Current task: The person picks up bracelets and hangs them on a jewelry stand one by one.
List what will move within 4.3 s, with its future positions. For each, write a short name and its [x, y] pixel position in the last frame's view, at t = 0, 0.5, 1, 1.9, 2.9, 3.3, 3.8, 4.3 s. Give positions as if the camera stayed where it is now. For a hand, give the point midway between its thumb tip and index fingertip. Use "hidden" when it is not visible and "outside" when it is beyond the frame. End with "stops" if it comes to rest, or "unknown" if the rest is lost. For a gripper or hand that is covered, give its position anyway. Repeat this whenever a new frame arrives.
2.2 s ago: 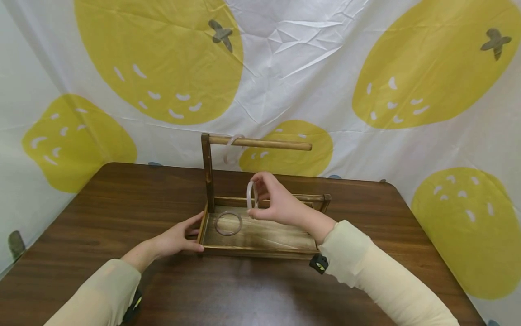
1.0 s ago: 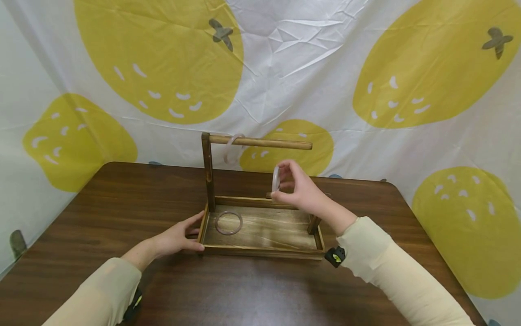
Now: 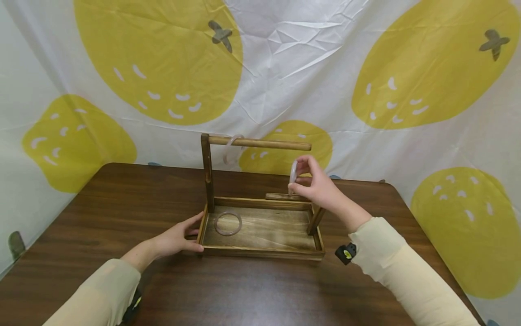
white translucent bangle: [293, 177] [304, 174] [310, 171] [315, 162] [314, 154] [313, 151] [309, 147] [306, 145]
right hand: [293, 173] [304, 170] [310, 166] [314, 157] [313, 149] [311, 148] [308, 145] [304, 142]

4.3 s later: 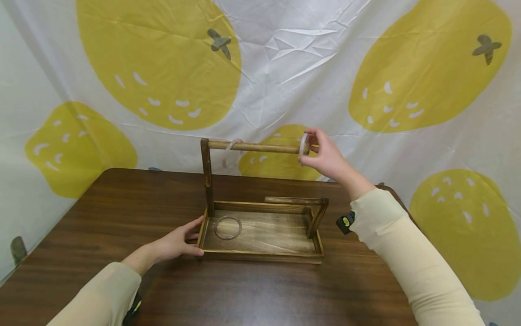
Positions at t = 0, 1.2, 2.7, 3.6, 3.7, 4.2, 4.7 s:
white translucent bangle: [304, 149] [291, 146] [272, 146] [265, 148] [265, 148] [263, 154] [261, 156]
right hand: [302, 146] [290, 145] [273, 146] [266, 148] [266, 149] [263, 153] [260, 155]

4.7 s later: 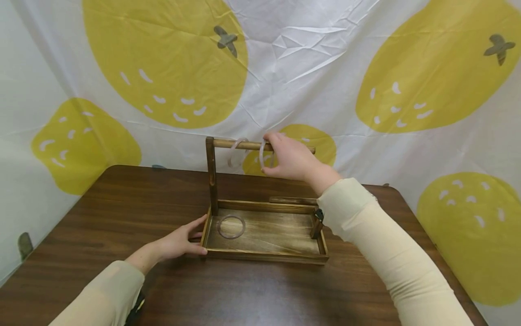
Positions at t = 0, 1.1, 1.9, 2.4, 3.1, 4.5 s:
right hand: [266, 155] [262, 153] [265, 173] [259, 186] [243, 203] [228, 214]

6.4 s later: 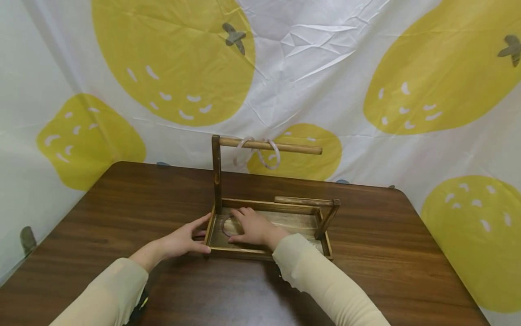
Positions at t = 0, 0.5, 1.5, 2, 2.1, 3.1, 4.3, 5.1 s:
purple-gray translucent bangle: [235, 225] [235, 226] [236, 224] [235, 222] [235, 221] [235, 218] [243, 211] [259, 203]
right hand: [234, 221] [236, 221] [238, 219] [236, 218] [236, 218] [235, 215] [243, 209] [258, 199]

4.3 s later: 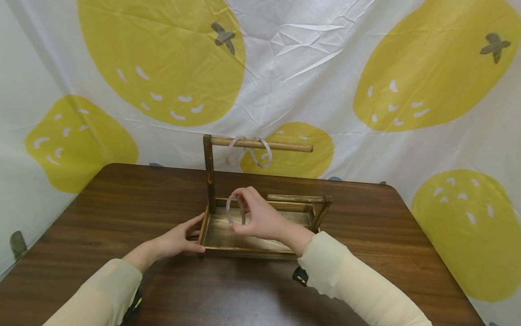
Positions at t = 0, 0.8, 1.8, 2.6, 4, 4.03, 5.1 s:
purple-gray translucent bangle: [236, 210] [251, 201] [283, 187] [309, 178] [317, 157] [317, 157] [308, 148]
right hand: [236, 208] [251, 197] [281, 182] [307, 173] [315, 154] [315, 154] [306, 147]

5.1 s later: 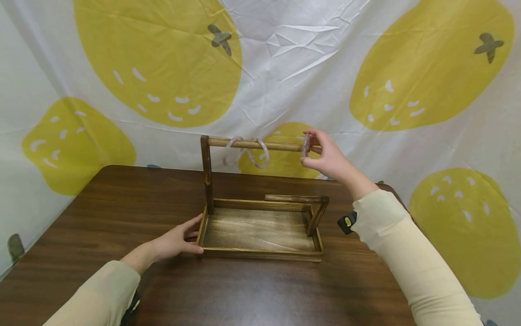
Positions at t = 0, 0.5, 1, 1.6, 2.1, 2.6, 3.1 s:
purple-gray translucent bangle: [305, 149] [300, 146] [294, 145] [286, 148] [281, 148] [279, 151] [275, 153]
right hand: [304, 147] [299, 144] [293, 144] [285, 147] [281, 148] [278, 151] [275, 153]

